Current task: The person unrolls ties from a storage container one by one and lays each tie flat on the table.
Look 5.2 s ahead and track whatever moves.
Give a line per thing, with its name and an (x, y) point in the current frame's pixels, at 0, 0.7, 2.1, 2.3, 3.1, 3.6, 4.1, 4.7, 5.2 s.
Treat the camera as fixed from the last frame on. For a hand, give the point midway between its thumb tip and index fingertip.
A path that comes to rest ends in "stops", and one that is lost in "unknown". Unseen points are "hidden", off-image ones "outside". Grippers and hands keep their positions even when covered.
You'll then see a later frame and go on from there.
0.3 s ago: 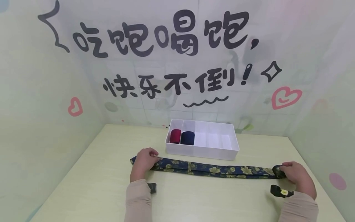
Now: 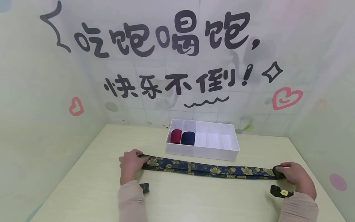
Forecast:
navy tie with gold floral pattern: (210, 169) (209, 169) (185, 165) (184, 165) (183, 165) (185, 165) (186, 165) (189, 166) (190, 165)
left hand: (140, 156) (136, 156) (108, 144) (105, 148) (108, 146) (134, 153) (137, 156) stops
right hand: (275, 167) (272, 166) (250, 158) (248, 160) (247, 165) (246, 163) (244, 168) (256, 165) (255, 169)

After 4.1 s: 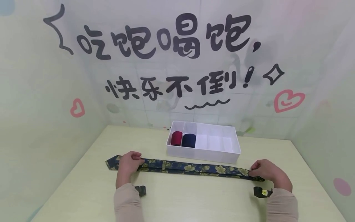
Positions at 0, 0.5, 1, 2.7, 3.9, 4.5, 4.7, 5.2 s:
navy tie with gold floral pattern: (186, 167) (189, 168) (190, 168) (196, 169) stops
left hand: (137, 158) (138, 158) (138, 158) (138, 157) (166, 130) (174, 133) stops
right hand: (246, 171) (258, 168) (257, 172) unknown

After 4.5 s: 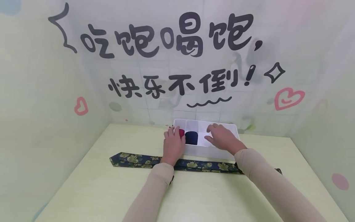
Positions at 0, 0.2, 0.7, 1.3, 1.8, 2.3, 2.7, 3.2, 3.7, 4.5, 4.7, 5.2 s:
plain navy blue tie: (191, 138) (191, 138) (190, 137) (188, 138) (189, 138) (190, 128) (194, 124) (201, 139) (207, 161) (202, 180) stops
right hand: (202, 135) (196, 135) (185, 138) (184, 140) (187, 138) (188, 126) (191, 120) (195, 133) (200, 158) (197, 177) (197, 177) (198, 180)

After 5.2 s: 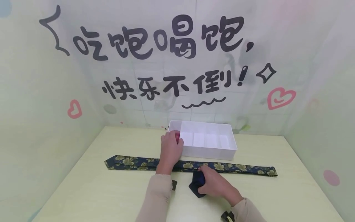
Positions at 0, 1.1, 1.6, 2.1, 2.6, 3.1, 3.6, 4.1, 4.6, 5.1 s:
plain navy blue tie: (197, 183) (198, 182) (200, 184) (200, 185) (202, 185) (202, 187) (200, 187) (201, 187) stops
left hand: (175, 137) (185, 178) (185, 181) stops
right hand: (193, 181) (193, 183) (192, 176) (193, 178) (195, 177) (193, 182) (196, 185) (197, 182) (206, 185) (206, 186)

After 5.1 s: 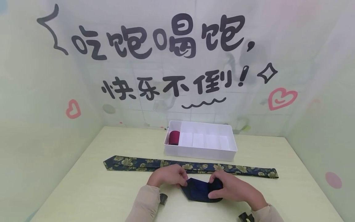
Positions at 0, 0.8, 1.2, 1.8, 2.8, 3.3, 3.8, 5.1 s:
plain navy blue tie: (202, 190) (206, 192) (205, 192) (206, 192) (211, 194) (213, 194) (215, 193) (216, 195)
right hand: (205, 188) (210, 188) (208, 193) (208, 191) (219, 191) (227, 189) stops

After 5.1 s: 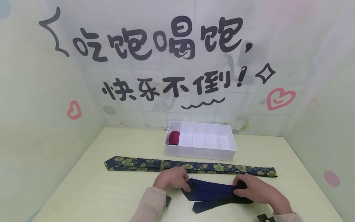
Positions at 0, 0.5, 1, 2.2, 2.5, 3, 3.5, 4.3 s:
plain navy blue tie: (216, 194) (220, 193) (223, 193) (228, 194) (226, 193) (224, 193) (223, 190) (219, 186)
left hand: (181, 186) (180, 186) (180, 186) (193, 190) (192, 188) (186, 184) (179, 183) (169, 178)
right hand: (229, 189) (239, 186) (248, 189) (245, 187) (250, 186) (252, 181) (257, 179) (260, 179)

